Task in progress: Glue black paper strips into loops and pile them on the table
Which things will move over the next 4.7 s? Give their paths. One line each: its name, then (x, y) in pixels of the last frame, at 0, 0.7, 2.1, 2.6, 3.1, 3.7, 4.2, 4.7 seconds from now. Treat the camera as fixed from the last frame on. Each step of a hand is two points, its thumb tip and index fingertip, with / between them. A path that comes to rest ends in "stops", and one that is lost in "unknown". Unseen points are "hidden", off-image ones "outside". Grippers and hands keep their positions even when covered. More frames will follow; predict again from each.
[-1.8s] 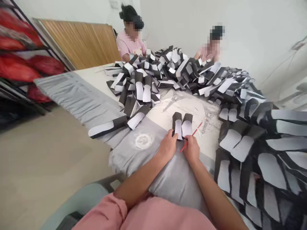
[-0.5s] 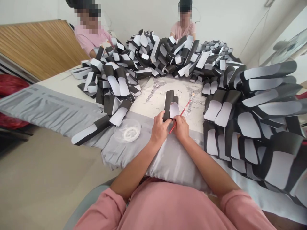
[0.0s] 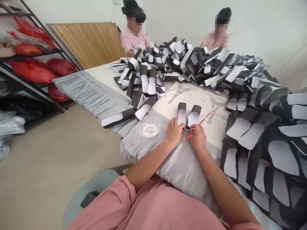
red-handled glue brush: (199, 125) (202, 126) (206, 123) (205, 122) (203, 122) (203, 122) (203, 122) (201, 124)
black and white paper loop: (181, 115) (180, 115) (110, 100) (110, 103) stops
black and white paper loop: (194, 117) (192, 117) (121, 97) (121, 102) stops
joined pair of black and white paper loops: (148, 79) (148, 79) (148, 79) (148, 77) (160, 77) (125, 76) (129, 83) (130, 84)
left hand: (182, 130)/(183, 127) (184, 129)/(185, 130) (126, 99)/(125, 97) (148, 93)/(150, 92) (155, 88)/(159, 89) (129, 89)/(130, 88) (134, 93)/(133, 89) (145, 95)/(153, 88)

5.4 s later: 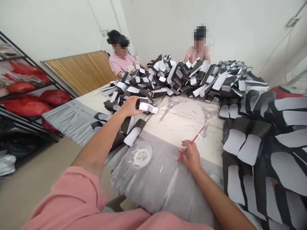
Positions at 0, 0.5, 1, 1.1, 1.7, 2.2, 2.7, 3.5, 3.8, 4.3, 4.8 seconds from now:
red-handled glue brush: (193, 141) (208, 145) (202, 144) (203, 144) (209, 146) (210, 147) (212, 144) (209, 142) (227, 134) (202, 134) (200, 132)
black and white paper loop: (141, 105) (174, 136) (177, 139) (176, 138) (170, 131) (171, 133) (183, 138) (171, 135) (177, 138) (180, 140) (178, 138)
black and white paper loop: (145, 105) (176, 134) (180, 138) (181, 138) (187, 133) (189, 133) (192, 130) (179, 132) (190, 136) (195, 134) (188, 132)
left hand: (141, 111)/(140, 99) (178, 128)/(170, 119) (174, 129)/(182, 134) (176, 132)/(182, 135) (169, 129)/(176, 132) (168, 128)/(175, 130) (180, 134)/(185, 140) (173, 130)/(172, 133) (173, 133)/(167, 128) (194, 161)/(193, 155) (191, 158)/(193, 152)
right hand: (180, 148)/(181, 146) (188, 152)/(191, 146) (183, 150)/(186, 144) (185, 150)/(186, 144) (183, 150)/(190, 143) (187, 149)/(192, 144) (195, 143)/(196, 137) (186, 148)/(183, 145) (197, 141)/(193, 139) (192, 143)/(195, 144) (193, 143)/(193, 143)

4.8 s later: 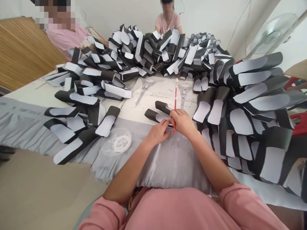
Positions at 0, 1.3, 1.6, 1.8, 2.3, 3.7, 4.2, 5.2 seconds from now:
red-handled glue brush: (176, 105) (169, 116) (173, 112) (174, 112) (174, 112) (169, 113) (171, 112) (174, 125)
black and white paper loop: (156, 117) (151, 111) (151, 110) (150, 109) (150, 106) (155, 110) (154, 111) (148, 109)
left hand: (170, 132)/(172, 126) (159, 125)/(153, 124) (159, 123)/(154, 123) (158, 123)/(153, 123) (143, 108)/(148, 110) (155, 124)/(157, 124) (162, 125)/(159, 125) (152, 122)/(153, 115)
right hand: (170, 117)/(171, 118) (169, 125)/(165, 124) (171, 123)/(164, 120) (171, 123)/(164, 118) (170, 122)/(165, 120) (167, 123)/(164, 123) (169, 126)/(165, 117) (167, 118)/(171, 120)

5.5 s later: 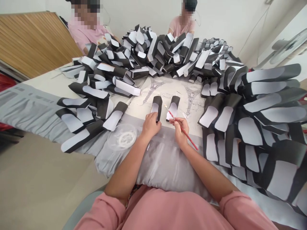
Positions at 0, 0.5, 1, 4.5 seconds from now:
red-handled glue brush: (181, 128) (184, 125) (183, 125) (157, 120)
black and white paper loop: (156, 109) (158, 109) (158, 109) (161, 113)
left hand: (157, 121)/(159, 113) (158, 122)/(160, 114) (158, 122)/(160, 114) (166, 129)/(166, 126)
right hand: (175, 121)/(176, 119) (175, 119)/(176, 121) (173, 119)/(175, 121) (153, 109)/(155, 119)

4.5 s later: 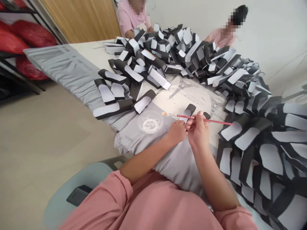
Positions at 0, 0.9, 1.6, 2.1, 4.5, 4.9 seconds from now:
red-handled glue brush: (198, 119) (196, 144) (232, 153) (229, 146) (208, 125) (231, 141)
black and white paper loop: (188, 114) (186, 118) (196, 111) (198, 111) hidden (192, 108)
black and white paper loop: (205, 118) (197, 127) stops
left hand: (187, 129)/(188, 126) (184, 134)/(182, 132) (191, 126)/(189, 128) (193, 127)/(190, 129) unknown
right hand: (202, 108)/(193, 117) (193, 139)/(192, 142) (227, 141)/(226, 138) (226, 136)/(222, 140) (195, 116)/(196, 119) (225, 131)/(222, 134)

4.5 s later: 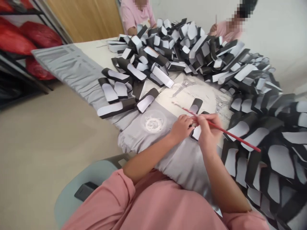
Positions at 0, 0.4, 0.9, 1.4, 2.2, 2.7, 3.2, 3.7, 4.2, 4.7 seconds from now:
red-handled glue brush: (213, 126) (238, 143) (232, 144) (233, 144) (233, 143) (236, 145) (246, 144) (250, 111) (223, 111) (218, 110)
black and white paper loop: hidden (195, 107) (196, 109) (196, 109) (196, 109) (190, 109) (187, 114) stops
right hand: (200, 116)/(200, 119) (232, 131)/(228, 135) (225, 133)/(221, 135) (225, 133)/(222, 135) (225, 133)/(222, 135) (230, 134)/(227, 136) (237, 131)/(235, 131) (222, 114)/(217, 118) (211, 119)/(207, 123) (209, 119)/(205, 123)

